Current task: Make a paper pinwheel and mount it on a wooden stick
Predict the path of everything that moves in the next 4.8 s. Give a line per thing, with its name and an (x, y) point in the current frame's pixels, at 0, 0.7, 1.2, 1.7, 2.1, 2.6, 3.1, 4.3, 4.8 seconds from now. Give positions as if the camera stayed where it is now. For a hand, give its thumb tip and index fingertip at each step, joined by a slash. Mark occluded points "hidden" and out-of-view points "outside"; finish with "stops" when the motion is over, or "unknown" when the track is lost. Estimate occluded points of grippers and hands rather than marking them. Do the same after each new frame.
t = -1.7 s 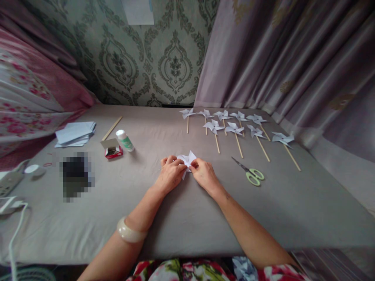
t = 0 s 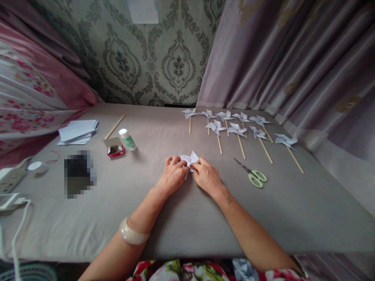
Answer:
left hand: (187, 171)/(190, 172) (186, 172)/(189, 174) (181, 166)/(180, 169) (182, 168)/(180, 170) (177, 161)/(179, 161) (182, 155)/(184, 155) (185, 155)/(187, 153) (190, 171)/(192, 173) (191, 172)/(192, 171)
right hand: (194, 169)/(189, 167) (193, 169)/(189, 172) (196, 169)/(190, 171) (199, 165)/(193, 163) (209, 165)/(202, 156) (196, 174)/(193, 167) (194, 175)/(192, 177) (196, 166)/(194, 167) (196, 165)/(195, 165)

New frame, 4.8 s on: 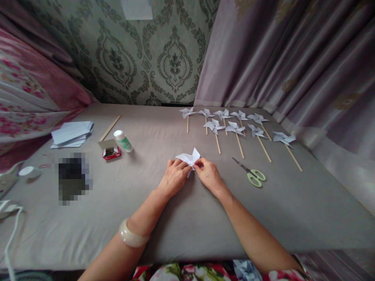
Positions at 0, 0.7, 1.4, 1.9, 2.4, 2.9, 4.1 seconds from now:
left hand: (189, 172)/(191, 172) (188, 172)/(192, 171) (189, 173)/(192, 172) (190, 173)/(191, 172) (190, 173)/(191, 173) (189, 173)/(190, 174) (174, 160)/(177, 158)

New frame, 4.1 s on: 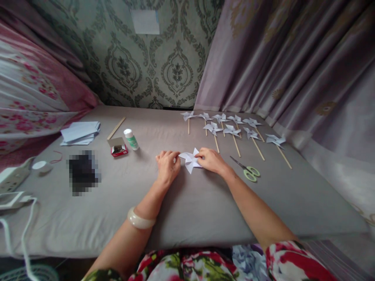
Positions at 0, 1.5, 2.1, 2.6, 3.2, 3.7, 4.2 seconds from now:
left hand: (178, 156)/(181, 155) (177, 159)/(182, 160) (171, 156)/(175, 155) (154, 158)/(158, 155) (113, 159)/(117, 157) (118, 150)/(121, 151) (120, 151)/(120, 152)
right hand: (199, 158)/(194, 159) (199, 158)/(193, 159) (213, 153)/(207, 151) (195, 167)/(194, 171) (185, 178)/(196, 186) (185, 176)/(196, 185) (185, 175)/(196, 185)

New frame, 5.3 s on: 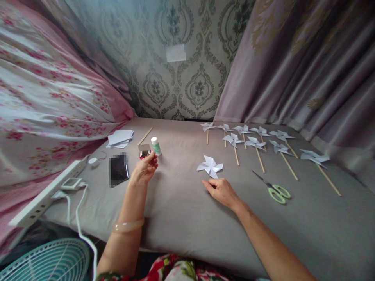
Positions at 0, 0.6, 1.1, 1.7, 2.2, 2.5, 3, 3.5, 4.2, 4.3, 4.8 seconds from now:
small metal thumbtack: (154, 154) (198, 167) (208, 170) hidden hidden hidden hidden hidden hidden hidden hidden
left hand: (155, 152)/(154, 155) (199, 166)/(198, 168) (212, 170)/(209, 173) (210, 170)/(208, 173) (204, 164)/(203, 163) (203, 164)/(203, 165) (203, 155)/(199, 154) (206, 155)/(205, 157) (211, 158)/(207, 157) stops
right hand: (203, 182)/(212, 195) (211, 173)/(209, 173) (211, 173)/(209, 172) (213, 171)/(213, 173) (223, 165)/(222, 164) (222, 165)/(222, 166) (218, 159)/(218, 161) (214, 160)/(213, 161) stops

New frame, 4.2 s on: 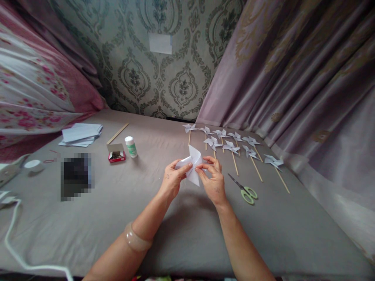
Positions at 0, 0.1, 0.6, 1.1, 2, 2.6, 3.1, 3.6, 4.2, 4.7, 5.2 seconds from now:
white paper pinwheel: (193, 165) (193, 165) (194, 165) (194, 165) (196, 165) (196, 167) (197, 168) (196, 172) stops
left hand: (194, 164)/(189, 163) (194, 165)/(189, 163) (195, 165)/(191, 163) (195, 165)/(191, 163) (197, 169)/(194, 168) (198, 169)/(194, 167) (200, 172)/(195, 167) (199, 174)/(192, 167) (197, 175)/(191, 170) stops
right hand: (197, 168)/(197, 168) (198, 168)/(197, 168) (198, 168)/(197, 168) (198, 168)/(197, 168) (197, 170)/(197, 171) (197, 171)/(205, 166) (198, 171)/(197, 166) (195, 173)/(194, 170) stops

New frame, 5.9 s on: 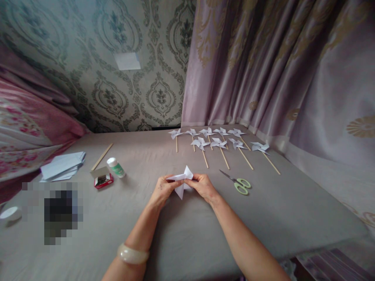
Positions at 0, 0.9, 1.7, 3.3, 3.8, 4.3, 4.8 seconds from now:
wooden stick: (102, 157) (102, 157) (102, 157) (101, 157) (98, 155) (69, 123) (161, 157)
left hand: (185, 181)/(183, 180) (182, 177)/(183, 177) (183, 179)/(181, 182) (101, 164)/(101, 164) (95, 165)/(96, 163) (78, 137)/(84, 136) (165, 169)/(168, 172)
right hand: (183, 180)/(182, 180) (187, 178)/(185, 173) (182, 183)/(183, 179) (193, 176)/(195, 178) (193, 176)/(194, 179) (193, 174)/(193, 178) (195, 171)/(194, 174)

